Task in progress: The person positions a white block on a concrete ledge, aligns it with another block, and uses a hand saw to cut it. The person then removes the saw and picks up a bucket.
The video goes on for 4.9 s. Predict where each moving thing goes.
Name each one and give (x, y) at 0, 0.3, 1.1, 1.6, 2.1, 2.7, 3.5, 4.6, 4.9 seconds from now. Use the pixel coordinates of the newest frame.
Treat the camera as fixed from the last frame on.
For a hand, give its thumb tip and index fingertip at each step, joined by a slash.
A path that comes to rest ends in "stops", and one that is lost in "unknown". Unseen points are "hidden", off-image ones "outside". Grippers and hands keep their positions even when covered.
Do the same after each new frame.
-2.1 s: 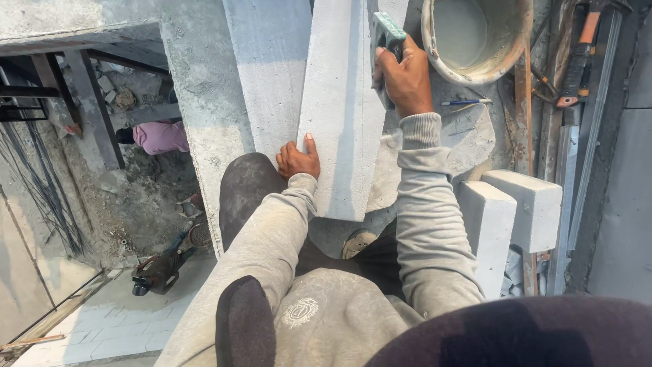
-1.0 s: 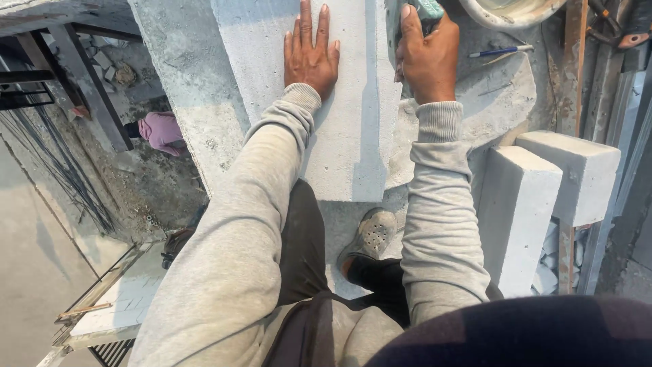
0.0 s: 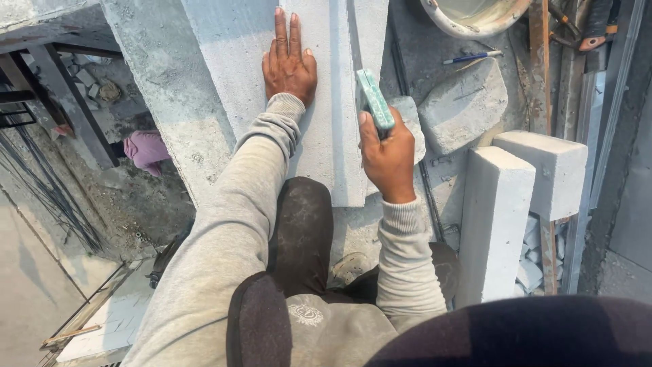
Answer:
hand saw with green handle: (360, 63) (362, 49) (323, 58) (357, 59) (356, 84) outside (345, 67) (349, 98) (343, 35)
left hand: (304, 50)/(292, 13) (306, 43)/(293, 10) (301, 37)/outside (297, 36)/(282, 1) (297, 46)/(280, 12) (297, 38)/(281, 1) (294, 28)/outside (296, 46)/(280, 12) (300, 44)/(284, 9)
right hand: (363, 118)/(364, 116) (365, 103)/(364, 103) (328, 116)/(336, 109) (361, 113)/(366, 99) (364, 149)/(364, 144) (343, 21)/(347, 30) (346, 131)/(355, 115) (354, 159)/(362, 144) (342, 84)/(350, 90)

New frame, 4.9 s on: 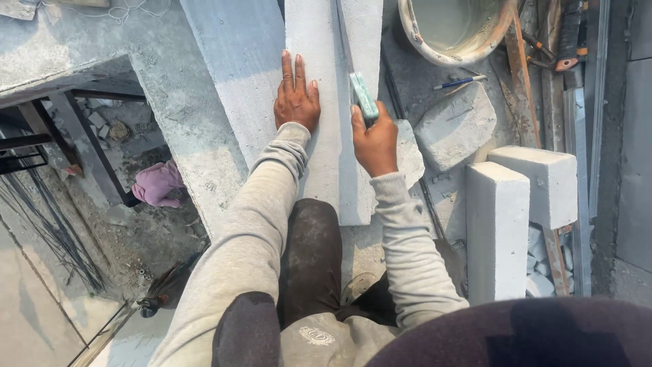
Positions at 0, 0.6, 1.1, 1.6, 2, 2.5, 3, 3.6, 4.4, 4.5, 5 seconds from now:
hand saw with green handle: (352, 67) (358, 113) (364, 118) (364, 129) (355, 95) (359, 113) (361, 138) (359, 165) (332, 69) (353, 108) (344, 124)
left hand: (311, 76)/(296, 47) (306, 77)/(291, 50) (309, 81)/(293, 54) (311, 85)/(296, 58) (312, 84)/(297, 57) (309, 78)/(294, 50) (306, 80)/(292, 52) (295, 89)/(279, 63) (300, 96)/(281, 69) (316, 95)/(298, 68) (321, 89)/(304, 58)
right hand: (353, 109)/(359, 114) (364, 172)/(372, 158) (367, 178)/(377, 161) (368, 181)/(376, 168) (358, 142)/(365, 139) (359, 163)/(365, 156) (363, 188)/(372, 175) (360, 229)/(372, 206) (335, 92)/(345, 97) (361, 152)/(368, 159) (348, 219)/(353, 223)

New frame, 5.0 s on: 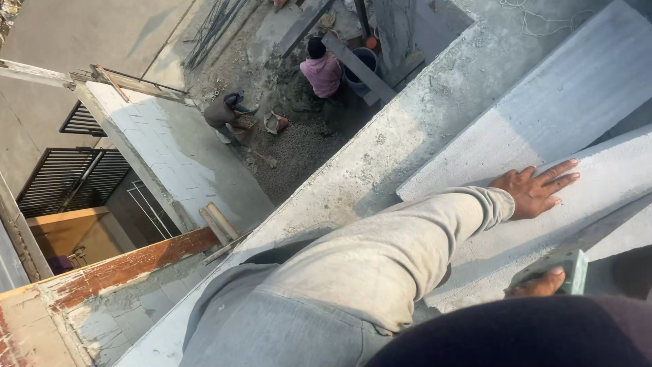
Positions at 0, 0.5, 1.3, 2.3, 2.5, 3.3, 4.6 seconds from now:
hand saw with green handle: (576, 245) (598, 263) (577, 281) (616, 265) (586, 278) (582, 270) (524, 355)
left hand: (556, 201)/(577, 173) (550, 214)/(569, 188) (546, 201)/(563, 190) (554, 211)/(577, 188) (550, 212)/(570, 189) (540, 214)/(563, 191) (551, 204)/(535, 199)
right hand: (474, 295)/(469, 301) (559, 285)/(557, 293) (538, 302)/(535, 305) (555, 289)/(553, 295) (537, 300)/(537, 303) (538, 288)/(541, 294) outside

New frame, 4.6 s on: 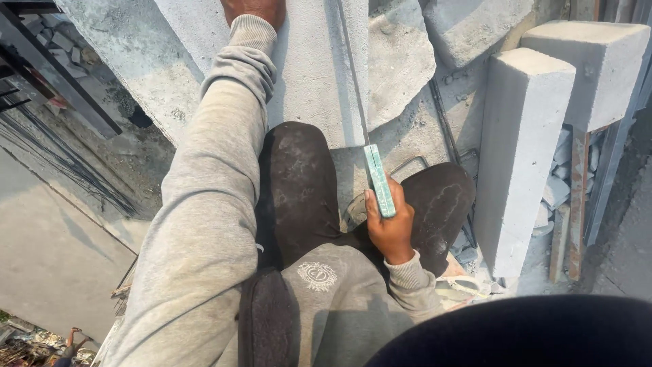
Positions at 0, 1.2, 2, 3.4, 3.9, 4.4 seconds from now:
hand saw with green handle: (364, 122) (351, 109) outside (344, 41) (342, 62) (348, 47)
left hand: outside outside outside outside (274, 7)/outside (287, 32)/(274, 36)
right hand: (367, 183)/(381, 160) (354, 173)/(369, 150) (347, 26)/(358, 34) (346, 90)/(355, 92) (349, 114)/(356, 109) (343, 71)/(352, 72)

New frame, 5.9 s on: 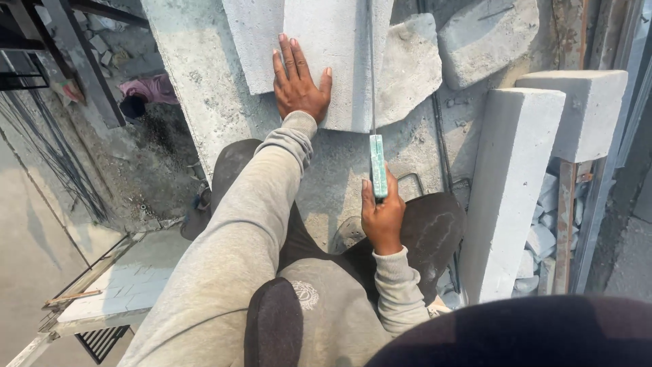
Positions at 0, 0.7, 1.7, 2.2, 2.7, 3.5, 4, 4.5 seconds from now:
hand saw with green handle: (374, 114) outside outside (394, 1) (393, 2) (394, 79) (391, 77) (388, 78)
left hand: (328, 68)/(293, 36) (338, 75)/(304, 40) (341, 80)/(307, 46) (344, 80)/(311, 45) (342, 79)/(308, 46) (341, 76)/(308, 39) (338, 73)/(304, 37) (334, 68)/(300, 32)
right hand: (366, 175)/(380, 160) (384, 15)/(389, 23) (388, 45)/(394, 52) (390, 41)/(396, 47) (388, 38)/(397, 41) (388, 136)/(394, 134) (385, 135)/(390, 135) (378, 133)/(387, 132)

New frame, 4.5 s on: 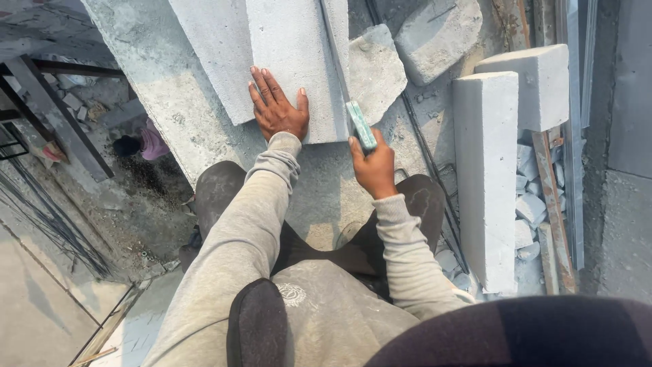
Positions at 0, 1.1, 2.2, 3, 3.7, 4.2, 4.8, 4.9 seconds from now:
hand saw with green handle: (346, 90) (343, 68) (349, 76) (364, 70) (345, 83) (347, 83) (353, 112) (360, 176)
right hand: (351, 139)/(359, 136) (343, 111)/(353, 106) (351, 122)/(360, 119) (356, 112)/(370, 99) (341, 125)/(348, 122) (341, 122)/(351, 112) (347, 166)/(360, 152) (358, 223)/(372, 205)

